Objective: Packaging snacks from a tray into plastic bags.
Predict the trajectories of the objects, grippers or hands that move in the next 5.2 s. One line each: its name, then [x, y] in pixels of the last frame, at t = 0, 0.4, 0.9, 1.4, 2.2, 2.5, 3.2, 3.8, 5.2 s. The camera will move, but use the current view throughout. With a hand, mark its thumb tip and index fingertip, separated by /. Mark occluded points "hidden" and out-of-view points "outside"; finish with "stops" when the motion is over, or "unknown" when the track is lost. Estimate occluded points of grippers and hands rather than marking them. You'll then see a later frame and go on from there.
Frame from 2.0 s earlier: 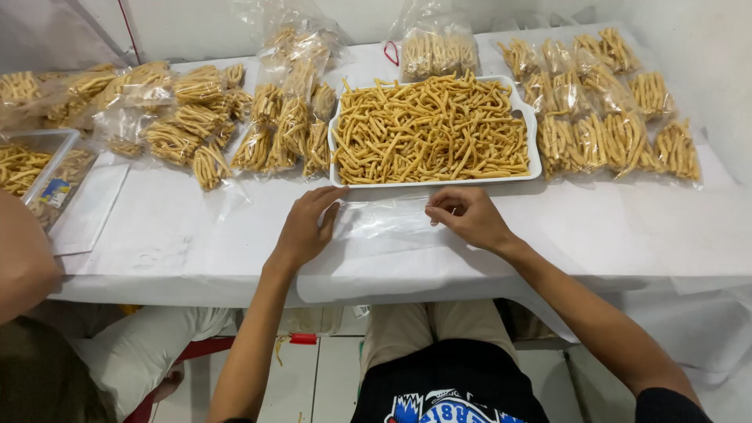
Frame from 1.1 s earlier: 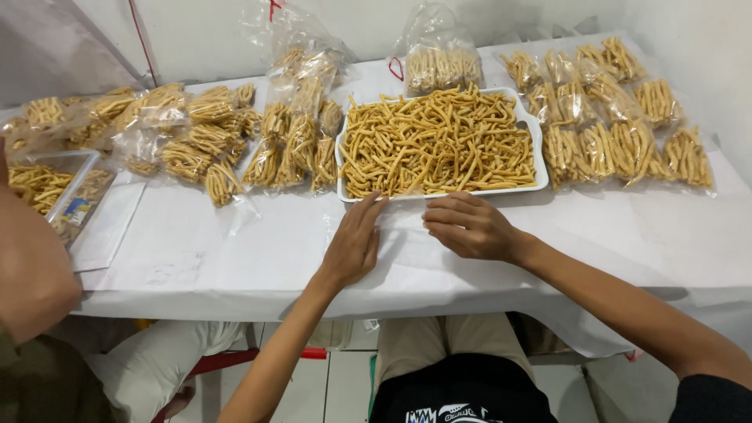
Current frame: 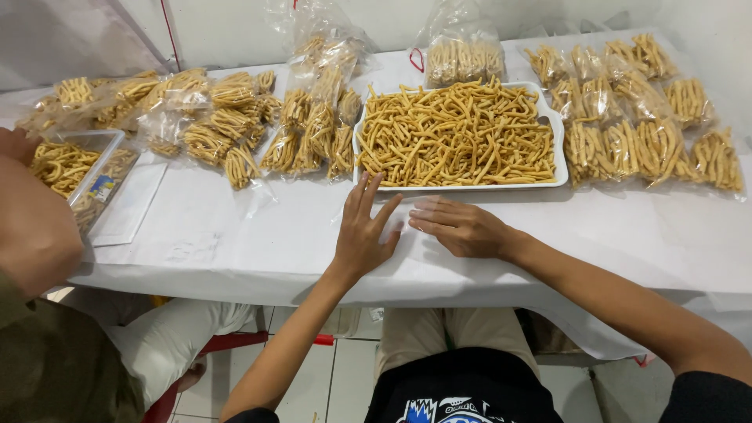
clear plastic bag: [392, 217] [395, 225] [392, 234] [394, 227] [382, 212] [381, 211] [379, 210] [380, 210] [413, 180]
yellow snack stick: hidden hidden hidden hidden hidden hidden hidden [494, 117] [467, 158]
left hand: [398, 223]/[401, 196] [412, 238]/[415, 208] [421, 255]/[418, 217] [404, 230]/[388, 189] [393, 215]/[364, 179] [392, 212]/[365, 181] [390, 211]/[365, 184] [390, 211]/[370, 176] [423, 185]/[409, 155]
right hand: [426, 229]/[412, 226] [422, 244]/[411, 234] [418, 265]/[405, 242] [453, 182]/[455, 191] [444, 166]/[443, 161] [443, 173]/[446, 167] [453, 154]/[447, 148] [488, 118]/[489, 109] [469, 154]/[479, 154]

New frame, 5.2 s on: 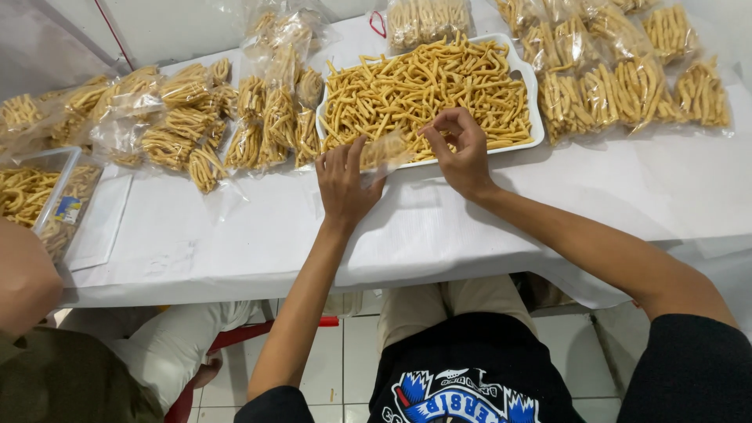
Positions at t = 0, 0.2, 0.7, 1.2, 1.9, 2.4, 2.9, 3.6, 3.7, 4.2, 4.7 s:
yellow snack stick: [423, 130] [412, 139] [392, 152] [367, 166] [351, 170] [347, 183] stops
left hand: [386, 163]/[365, 135] [385, 160]/[363, 132] [380, 158]/[357, 129] [370, 160]/[351, 134] [359, 165]/[337, 147] [367, 179]/[335, 173] [372, 177]/[336, 167] [375, 180]/[332, 169] [375, 184]/[332, 170] [370, 179]/[333, 172] [369, 177]/[329, 167]
right hand: [424, 127]/[434, 125] [414, 137]/[421, 133] [402, 159]/[402, 157] [400, 164]/[401, 152] [419, 137]/[419, 131] [446, 123]/[460, 111] [465, 97]/[458, 94] [462, 92]/[459, 91] [467, 89]/[461, 85] [449, 101]/[445, 94] [439, 108]/[438, 104]

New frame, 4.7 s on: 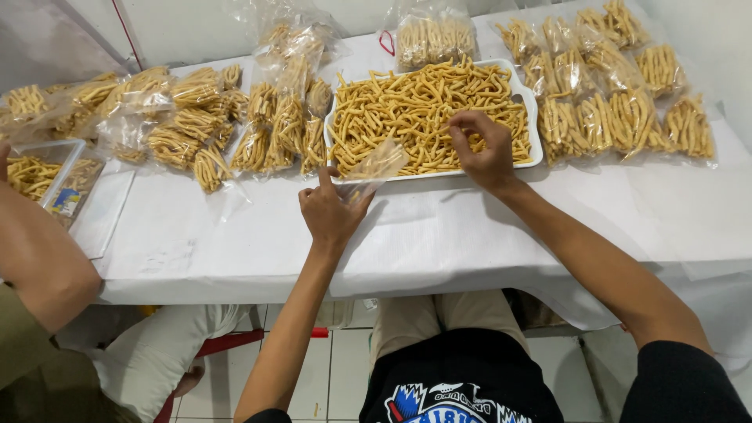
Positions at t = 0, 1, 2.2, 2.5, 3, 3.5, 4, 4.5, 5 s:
clear plastic bag: [371, 170] [374, 177] [376, 159] [377, 165] [385, 167] [383, 165] [393, 172] [390, 174] [383, 175]
yellow snack stick: [445, 128] [382, 177] [354, 195] [358, 198] [363, 200] [362, 196] [367, 197] hidden hidden
yellow snack stick: hidden hidden hidden hidden hidden [469, 116] [431, 151] [372, 191] hidden
left hand: [377, 189]/[339, 178] [366, 193]/[333, 164] [364, 194]/[337, 176] [373, 195]/[343, 174] [378, 196]/[349, 177] [384, 193]/[350, 183] [387, 197]/[356, 176] [387, 198]/[355, 175] [363, 192]/[350, 187]
right hand: [450, 128]/[448, 124] [401, 208]/[395, 189] [463, 140]/[463, 126] [481, 113]/[473, 107] [490, 108]/[475, 105] [475, 114]/[474, 109] [444, 145]/[439, 139] [426, 169]/[425, 172] [450, 140]/[457, 122]

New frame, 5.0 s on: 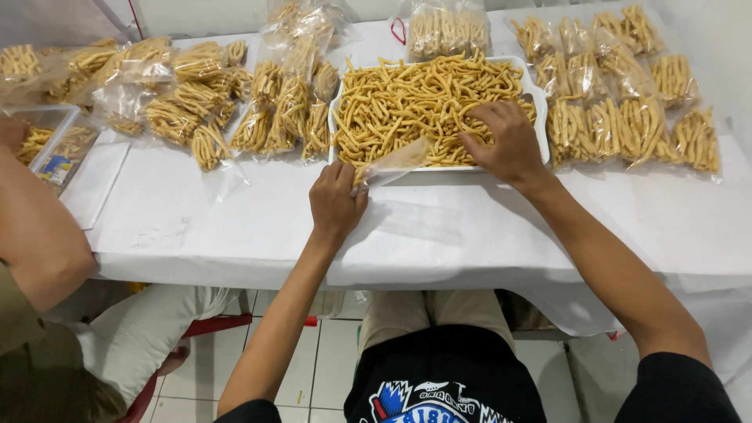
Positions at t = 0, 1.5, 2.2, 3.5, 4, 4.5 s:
clear plastic bag: [388, 166] [389, 158] [403, 179] [392, 173] [381, 178] [387, 178]
yellow snack stick: hidden [446, 123] [384, 178] [385, 187] stops
left hand: [366, 181]/[353, 175] [380, 184]/[353, 169] [384, 190]/[373, 177] [376, 176]/[358, 156] [368, 170]/[348, 150] [365, 180]/[354, 157]
right hand: [459, 134]/[467, 117] [464, 123]/[470, 116] [420, 174]/[424, 173] [428, 175]/[424, 177] [412, 198]/[400, 192] [412, 200]/[406, 193]

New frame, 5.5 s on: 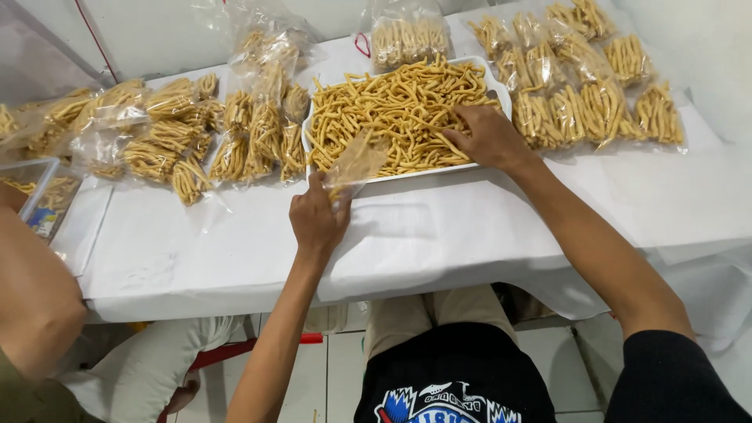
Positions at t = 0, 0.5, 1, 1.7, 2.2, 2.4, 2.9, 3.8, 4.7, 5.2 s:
clear plastic bag: [354, 168] [357, 172] [360, 170] [360, 169] [353, 165] [362, 166] [362, 163] [383, 183] [382, 195] [381, 196]
yellow snack stick: hidden hidden hidden hidden hidden hidden [432, 117] [397, 162] [375, 195] [372, 196]
left hand: [353, 191]/[328, 178] [358, 192]/[324, 170] [360, 191]/[325, 170] [365, 195]/[326, 171] [360, 190]/[317, 173] [354, 198]/[325, 178] [351, 199]/[328, 184] [374, 201]/[355, 177] [362, 197]/[362, 187] [362, 200]/[361, 189]
right hand: [441, 133]/[453, 113] [448, 125]/[451, 120] [439, 128]/[439, 124] [461, 119]/[453, 116] [459, 127]/[456, 125] [466, 124]/[456, 119] [442, 124]/[436, 115] [399, 171]/[404, 167] [389, 196]/[387, 192] [388, 197]/[391, 196]

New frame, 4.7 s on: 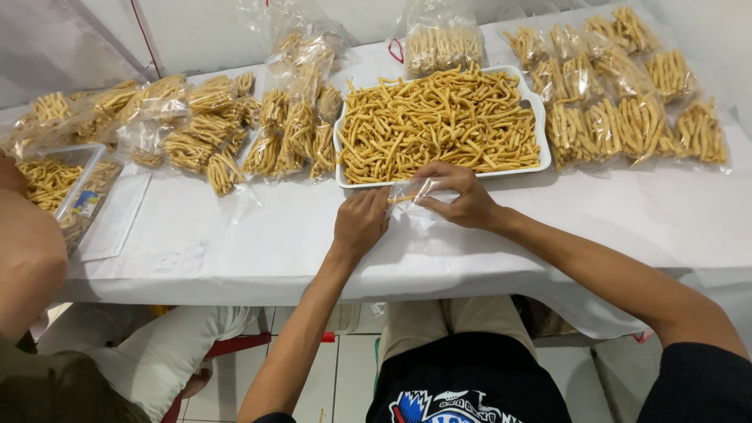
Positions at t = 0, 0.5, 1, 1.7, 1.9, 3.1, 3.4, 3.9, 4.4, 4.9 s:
clear plastic bag: [408, 199] [407, 200] [409, 193] [399, 188] [403, 181] [395, 174] [398, 173] [393, 170] [396, 171] [402, 173]
left hand: [388, 200]/[388, 190] [387, 202]/[387, 192] [394, 205]/[385, 183] [371, 200]/[364, 174] [370, 208]/[367, 175] [382, 202]/[366, 181] [389, 204]/[364, 181] [389, 204]/[359, 184] [388, 201]/[358, 192] [376, 209]/[364, 185]
right hand: [416, 200]/[414, 195] [415, 201]/[417, 200] [417, 196]/[422, 193] [419, 194]/[420, 190] [426, 189]/[437, 191] [492, 124]/[517, 114] [472, 165]/[496, 143] [502, 124]/[499, 114] [475, 158]/[460, 147] [498, 117]/[489, 112]

